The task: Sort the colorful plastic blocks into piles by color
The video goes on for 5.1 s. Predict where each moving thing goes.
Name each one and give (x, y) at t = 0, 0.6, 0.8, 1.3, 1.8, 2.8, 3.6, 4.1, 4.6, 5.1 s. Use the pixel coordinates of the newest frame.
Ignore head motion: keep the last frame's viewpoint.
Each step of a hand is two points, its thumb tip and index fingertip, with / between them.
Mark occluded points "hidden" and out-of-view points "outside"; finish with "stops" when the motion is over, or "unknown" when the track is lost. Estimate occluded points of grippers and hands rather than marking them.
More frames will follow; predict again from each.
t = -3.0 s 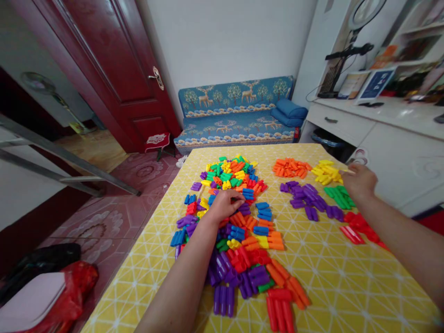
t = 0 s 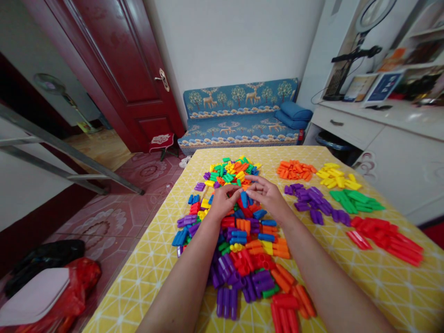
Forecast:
blue plastic block: (244, 199) (263, 188) (259, 189) (263, 196) (263, 198) (337, 260) stops
right hand: (247, 192)/(245, 178) (265, 193)/(264, 187) (260, 198)/(258, 185) (260, 198)/(259, 196) (263, 201)/(265, 197) (352, 248)/(341, 233) (343, 237)/(337, 230) (259, 222)/(253, 210) (261, 222)/(259, 210) (256, 226)/(257, 219)

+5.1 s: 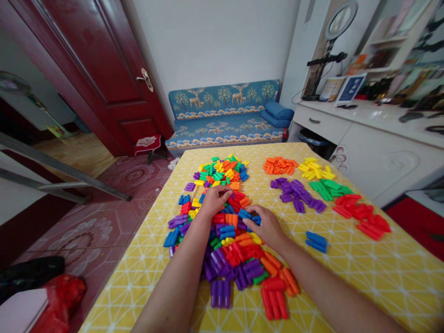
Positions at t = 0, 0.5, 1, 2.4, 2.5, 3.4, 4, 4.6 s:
blue plastic block: (246, 215) (247, 212) (320, 216) (327, 226) stops
blue plastic block: (257, 216) (257, 216) (257, 216) (260, 215) (259, 216) (263, 207) (266, 208) (268, 210)
blue plastic block: (255, 229) (255, 229) (255, 229) (252, 220) (252, 220) (255, 207) (260, 211) (265, 216)
left hand: (232, 192)/(233, 191) (232, 192)/(233, 192) (232, 192)/(233, 192) (213, 172)/(223, 176) (205, 170)/(216, 173) (229, 214)/(229, 201) (227, 205)/(226, 199) (226, 200)/(224, 200)
right hand: (246, 219)/(247, 213) (247, 218)/(245, 203) (318, 221)/(318, 211) (251, 212)/(248, 210) (249, 214)/(247, 210) (253, 211)/(257, 196) (264, 210)/(258, 200) (265, 212)/(262, 198)

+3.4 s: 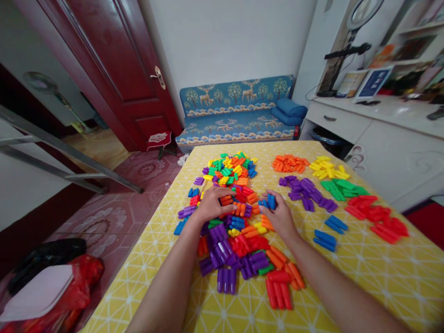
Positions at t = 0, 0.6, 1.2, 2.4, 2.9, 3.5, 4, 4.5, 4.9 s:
blue plastic block: (271, 202) (274, 204) (276, 205) (313, 209) (312, 221) (316, 224) stops
blue plastic block: (263, 202) (268, 206) (273, 211) stops
purple plastic block: hidden (245, 205) (245, 205) (245, 205) (245, 205) (245, 205) (247, 202) (249, 201) (264, 198)
left hand: (236, 208)/(237, 195) (234, 199)/(233, 194) (234, 194)/(232, 194) (234, 193)/(229, 197) (233, 194)/(230, 195) (233, 193)/(230, 195) (234, 195)/(232, 190) (235, 199)/(234, 194) (232, 194)/(232, 191)
right hand: (260, 206)/(265, 192) (271, 205)/(266, 196) (273, 208)/(270, 194) (313, 211)/(309, 204) (307, 233)/(304, 223) (251, 213)/(246, 199) (250, 200)/(245, 196) (251, 202)/(246, 195) (270, 198)/(268, 191)

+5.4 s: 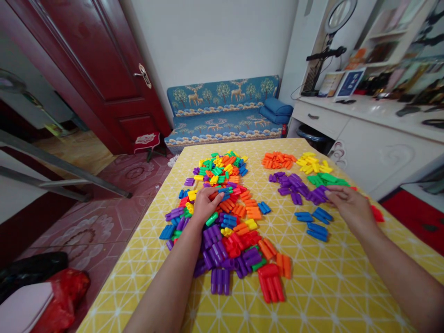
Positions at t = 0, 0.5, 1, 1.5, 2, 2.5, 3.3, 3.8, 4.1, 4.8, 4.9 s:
purple plastic block: (319, 194) (278, 180) (275, 180) hidden hidden hidden hidden hidden hidden hidden hidden
red plastic block: hidden hidden (238, 192) (236, 195) (265, 206) (281, 190) (290, 178) (363, 216) (357, 202) hidden hidden
right hand: (324, 191)/(325, 188) (276, 180)/(273, 177) (252, 194)/(243, 185) (237, 198)/(234, 194) (271, 200)/(264, 199) (284, 189)/(282, 182) (297, 175)/(293, 170) (370, 214)/(372, 210) (355, 209)/(358, 208) (229, 199)/(225, 187) (229, 197)/(225, 190)

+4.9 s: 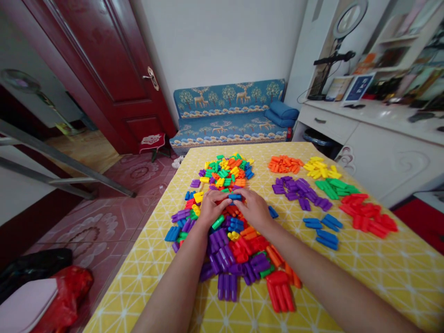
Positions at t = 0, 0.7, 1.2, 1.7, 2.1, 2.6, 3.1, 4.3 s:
blue plastic block: (273, 212) (273, 212) (273, 212) (270, 213) (307, 202) (310, 208) (306, 211) (308, 211)
blue plastic block: (235, 197) (307, 225) (307, 227) (310, 224) (310, 224) (310, 224) hidden hidden
blue plastic block: (236, 225) (236, 225) (236, 225) (236, 225) (236, 225) (236, 225) (236, 225) (250, 203)
left hand: (232, 200)/(232, 196) (231, 198)/(232, 200) (231, 198)/(232, 200) (230, 198)/(232, 199) (230, 198)/(231, 199) (230, 198)/(231, 199) (231, 198)/(232, 199) (213, 186)/(223, 187)
right hand: (236, 200)/(232, 193) (306, 218)/(302, 214) (297, 222)/(292, 216) (273, 218)/(265, 209) (312, 203)/(310, 196) (313, 207)/(310, 203) (313, 209)/(309, 204) (246, 206)/(247, 201)

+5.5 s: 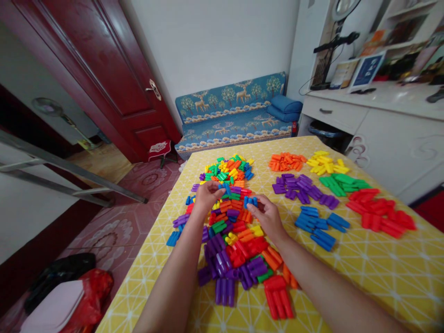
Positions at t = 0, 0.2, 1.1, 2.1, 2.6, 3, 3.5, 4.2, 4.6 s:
blue plastic block: (250, 202) (244, 207) (246, 205) (334, 220) (325, 216) (329, 224) (335, 223) (324, 218) (318, 215)
blue plastic block: (225, 190) (237, 196) (243, 198) (322, 210) (319, 211) (318, 214) (318, 209) hidden hidden
left hand: (226, 192)/(222, 189) (240, 199)/(235, 195) (240, 204)/(242, 195) (238, 202)/(240, 199) (237, 201)/(240, 199) (237, 200)/(240, 198) (236, 200)/(239, 198) (236, 200)/(238, 199) (234, 197)/(237, 195)
right hand: (249, 205)/(249, 201) (244, 212)/(242, 206) (244, 210)/(242, 203) (324, 217)/(325, 209) (316, 216)/(316, 207) (318, 218)/(316, 210) (320, 215)/(327, 213) (288, 208)/(285, 206) (241, 227)/(231, 224)

